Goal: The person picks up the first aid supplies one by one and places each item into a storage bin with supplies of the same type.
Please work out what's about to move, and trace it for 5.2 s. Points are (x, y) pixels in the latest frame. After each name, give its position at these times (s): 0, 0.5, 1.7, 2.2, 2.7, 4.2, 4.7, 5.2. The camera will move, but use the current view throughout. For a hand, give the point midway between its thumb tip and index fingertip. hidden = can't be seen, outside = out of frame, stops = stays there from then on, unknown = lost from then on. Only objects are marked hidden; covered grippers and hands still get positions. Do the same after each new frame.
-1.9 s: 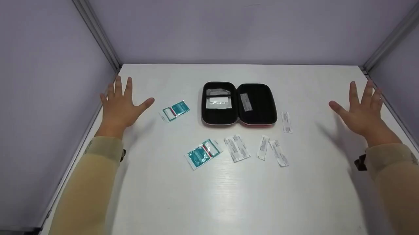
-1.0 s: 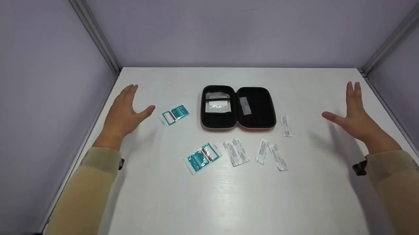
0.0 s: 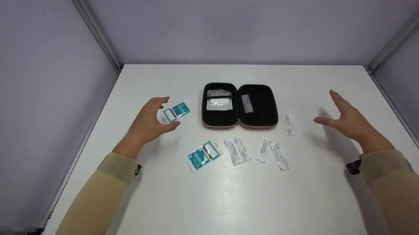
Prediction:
left hand: (175, 110) (191, 113) (202, 118) (202, 118) (204, 118) stops
right hand: (322, 104) (312, 106) (303, 110) (296, 114) (290, 120) (288, 124) (289, 122) (291, 118)

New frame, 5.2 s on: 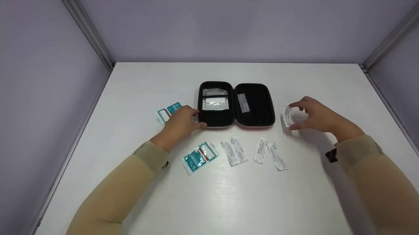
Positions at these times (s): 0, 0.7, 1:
white wrapped adhesive bandage: (287, 117) (280, 110) (276, 110)
right hand: (287, 117) (281, 109) (277, 109)

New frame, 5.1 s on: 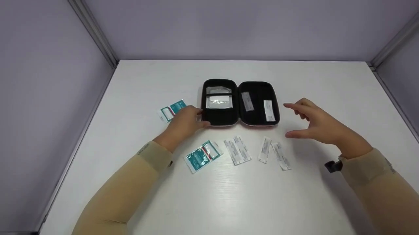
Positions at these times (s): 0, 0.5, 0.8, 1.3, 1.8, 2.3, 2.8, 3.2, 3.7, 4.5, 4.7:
right hand: (283, 120) (280, 128) (279, 134) (278, 142) (278, 147) (277, 151) stops

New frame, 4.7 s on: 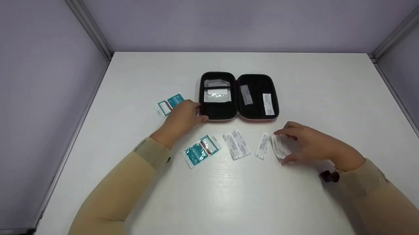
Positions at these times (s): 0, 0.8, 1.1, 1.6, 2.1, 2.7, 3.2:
long white wrapped adhesive bandage: (278, 148) (278, 126) (277, 119) (273, 112) (273, 106) (271, 97) (268, 89)
right hand: (277, 148) (279, 127) (280, 120) (275, 113) (275, 106) (271, 98) (269, 90)

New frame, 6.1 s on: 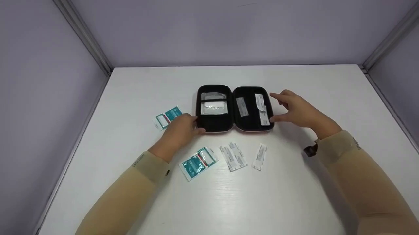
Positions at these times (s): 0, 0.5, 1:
right hand: (270, 106) (269, 114) (266, 126)

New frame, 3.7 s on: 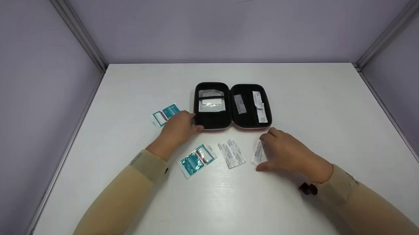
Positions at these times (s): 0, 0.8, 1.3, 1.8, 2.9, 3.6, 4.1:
white wrapped adhesive bandage: (258, 152) (258, 151) (260, 147) (263, 137) (258, 119) (255, 112) (253, 107)
right hand: (259, 153) (260, 150) (261, 147) (265, 137) (261, 121) (257, 113) (254, 107)

